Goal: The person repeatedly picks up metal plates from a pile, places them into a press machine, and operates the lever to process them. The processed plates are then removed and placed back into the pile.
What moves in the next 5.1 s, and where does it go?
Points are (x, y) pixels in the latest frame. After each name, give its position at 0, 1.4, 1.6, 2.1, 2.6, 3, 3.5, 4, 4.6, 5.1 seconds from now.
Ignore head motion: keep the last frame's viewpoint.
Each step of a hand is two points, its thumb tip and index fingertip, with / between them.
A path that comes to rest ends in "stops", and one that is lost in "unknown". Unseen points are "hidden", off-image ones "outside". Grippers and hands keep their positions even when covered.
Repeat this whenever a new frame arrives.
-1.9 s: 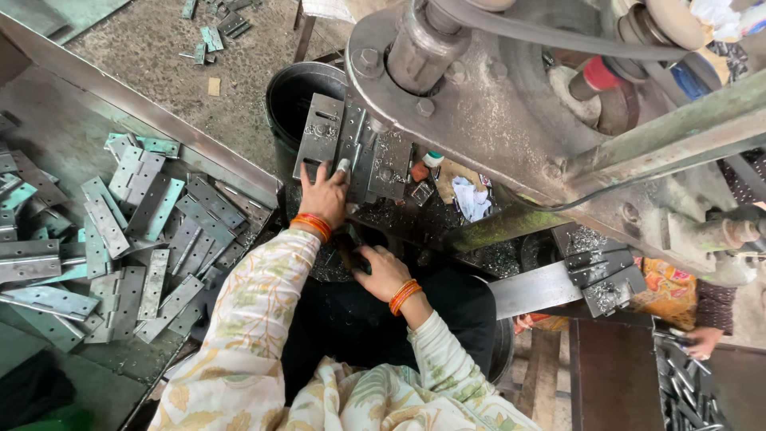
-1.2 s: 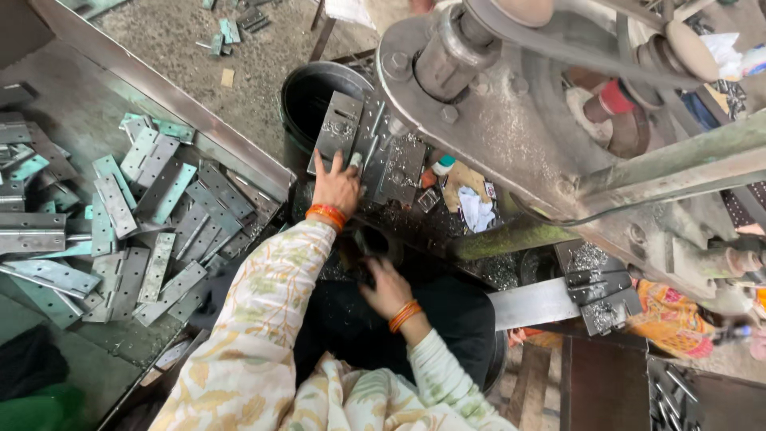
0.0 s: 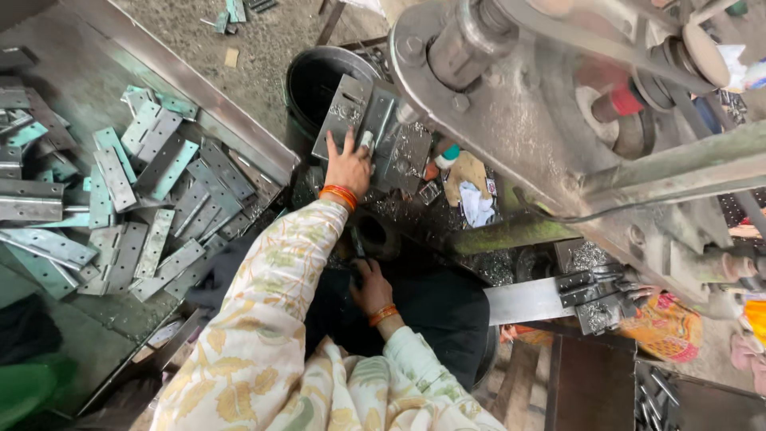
metal press lever with black grip: (357, 248) (359, 243) (359, 240) (376, 247) (376, 247) (366, 250) (368, 237) (365, 238) (364, 245) (361, 252)
steel hinge plate: (382, 123) (367, 166) (372, 171) (403, 177) (377, 161) (382, 162) (380, 156) (381, 153) (385, 149) (384, 138)
left hand: (370, 167)/(369, 150) (360, 203)/(359, 186) (361, 196)/(363, 181) (379, 165)/(378, 154) (368, 203)/(368, 171) (368, 197)/(371, 175) (370, 195)/(366, 181) (373, 191)/(367, 176) (374, 183)/(372, 163) (372, 167)/(370, 151)
right hand: (352, 286)/(355, 264) (360, 270)/(364, 249) (358, 266)/(366, 240) (423, 191)/(429, 180) (376, 217)/(379, 190) (365, 291)/(374, 257) (368, 273)/(375, 246) (369, 271)/(377, 244) (364, 281)/(369, 256) (356, 285)/(361, 264)

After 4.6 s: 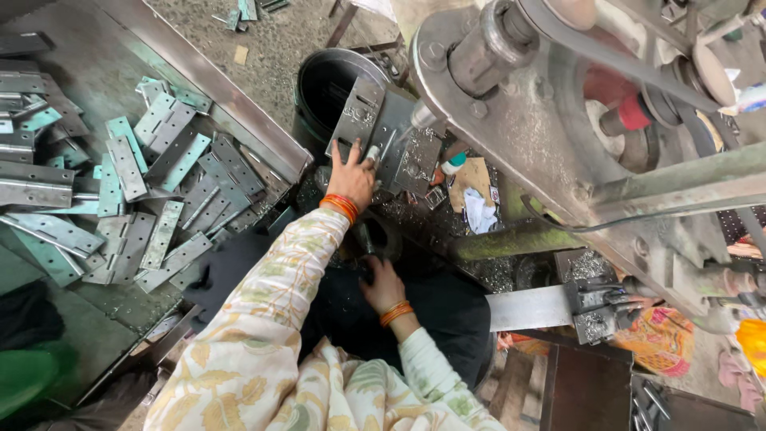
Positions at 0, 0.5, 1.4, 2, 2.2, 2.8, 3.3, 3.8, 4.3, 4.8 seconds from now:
metal press lever with black grip: (363, 243) (360, 249) (363, 240) (360, 246) (362, 244) (346, 209) (346, 208) (347, 209) (350, 210) (351, 215)
steel hinge plate: (387, 147) (386, 136) (391, 121) (394, 113) (388, 109) stops
steel hinge plate: (162, 235) (162, 235) (162, 235) (162, 235) (162, 235) (162, 228) (162, 228) (150, 223) (142, 216) (246, 159)
left hand: (374, 180)/(373, 161) (373, 164)/(371, 148) (381, 163)/(381, 142) (378, 157)/(376, 138) (361, 159)/(356, 138) (199, 254)/(192, 231) (187, 245)/(170, 231) (147, 238)/(134, 215) (150, 228)/(135, 207) (222, 166)/(212, 138)
right hand: (361, 279)/(367, 254) (353, 283)/(358, 261) (361, 277)/(365, 253) (354, 288)/(358, 265) (360, 277)/(365, 254) (368, 241)/(371, 224) (370, 242)/(372, 225) (371, 244)/(373, 227) (367, 250)/(370, 232) (359, 255)/(363, 237)

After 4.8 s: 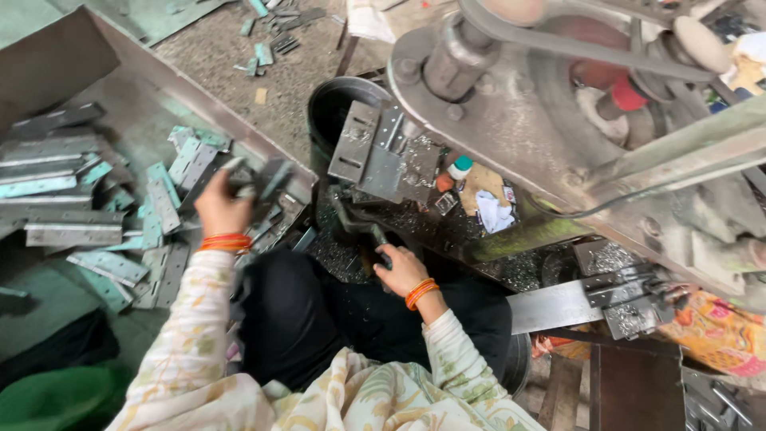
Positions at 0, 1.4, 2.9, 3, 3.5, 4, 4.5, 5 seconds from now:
metal press lever with black grip: (364, 229) (374, 250) (372, 247) (372, 251) (372, 251) (368, 246) (386, 253) (386, 253)
steel hinge plate: (263, 182) (378, 159) (385, 138) (387, 132) (388, 133) (370, 176) (375, 192) (382, 170)
left hand: (248, 191)/(238, 168) (369, 191)/(369, 177) (378, 174)/(381, 156) (382, 168)/(382, 154) (379, 168)/(381, 154) (362, 212)/(363, 196) (370, 194)/(366, 181) (368, 176)/(366, 157)
right hand: (375, 267)/(379, 250) (372, 285)/(376, 263) (373, 281)/(378, 260) (373, 290)/(375, 266) (370, 285)/(373, 267) (369, 275)/(372, 254) (400, 240)/(414, 214) (401, 208)/(400, 198)

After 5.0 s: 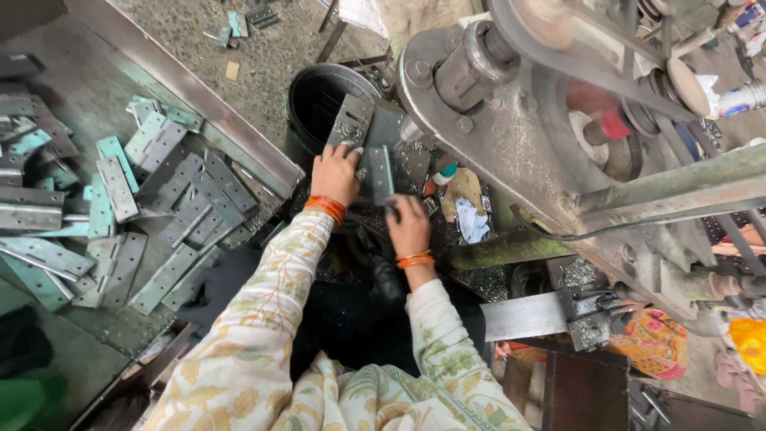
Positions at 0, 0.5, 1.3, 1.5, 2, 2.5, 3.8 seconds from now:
metal press lever with black grip: (375, 251) (362, 242) (358, 248) (354, 259) (355, 255) (371, 249) (360, 253)
steel hinge plate: (379, 174) (375, 169) (378, 149) (376, 150) (374, 141) (379, 142) (380, 134)
left hand: (358, 175)/(356, 155) (363, 208)/(360, 183) (364, 176)/(366, 159) (362, 178)/(360, 169) (365, 171)/(368, 159) (367, 174)/(369, 161) (365, 177)/(368, 159)
right hand: (390, 211)/(391, 200) (367, 267)/(375, 242) (360, 287)/(366, 262) (348, 300)/(354, 274) (353, 304)/(368, 255) (418, 285)/(441, 253) (357, 303)/(371, 261)

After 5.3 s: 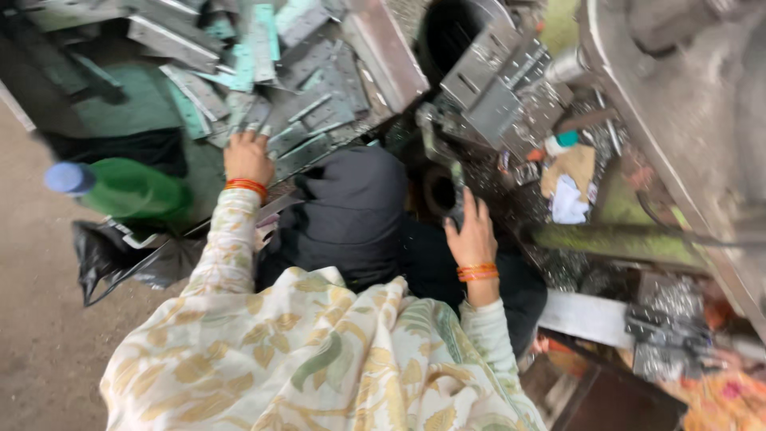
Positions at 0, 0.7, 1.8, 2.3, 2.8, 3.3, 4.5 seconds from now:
metal press lever with black grip: (443, 162) (436, 153) (466, 168) (461, 171) (448, 178) (447, 181) (440, 196)
steel hinge plate: (291, 140) (273, 137) (527, 116) (551, 103) (549, 93) (537, 85) (528, 89)
left hand: (265, 155)/(266, 132) (277, 159)/(275, 126) (449, 106)/(452, 83) (454, 132)/(461, 106) (458, 125)/(469, 102) (461, 112)/(465, 99) (464, 121)/(468, 101)
right hand: (446, 220)/(467, 186) (447, 214)/(465, 179) (434, 216)/(458, 176) (424, 212)/(452, 179) (416, 226)/(442, 192) (415, 228)/(429, 207) (413, 227)/(427, 206)

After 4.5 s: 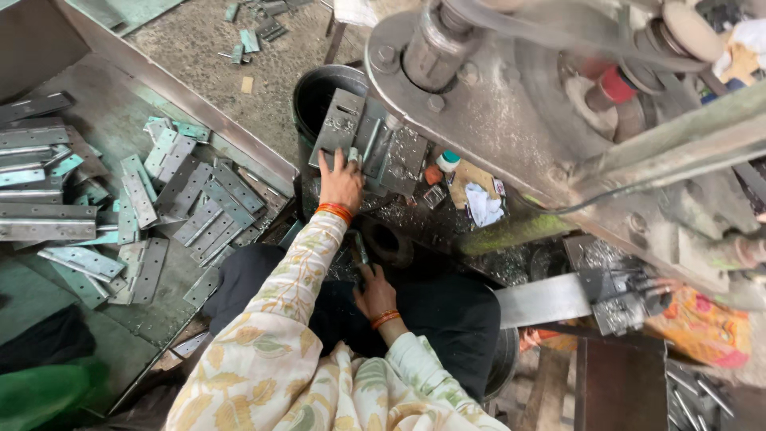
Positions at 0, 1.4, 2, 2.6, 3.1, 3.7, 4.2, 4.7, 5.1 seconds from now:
steel hinge plate: (370, 145) (378, 137) (367, 155) (377, 179) (366, 171) (368, 153) (367, 145) (373, 133) (382, 119)
left hand: (362, 176)/(359, 158) (367, 154)/(370, 136) (355, 187)/(353, 173) (352, 179)/(346, 169) (347, 174)/(342, 145) (353, 185)/(356, 169) (359, 169)/(356, 156) (364, 163)/(361, 153) (370, 160)/(369, 148)
right hand: (357, 283)/(362, 258) (353, 293)/(355, 270) (362, 260)/(366, 238) (398, 218)/(407, 199) (387, 197)/(389, 188) (357, 278)/(361, 252) (361, 269)/(366, 244) (360, 266)/(365, 242) (358, 279)/(360, 257)

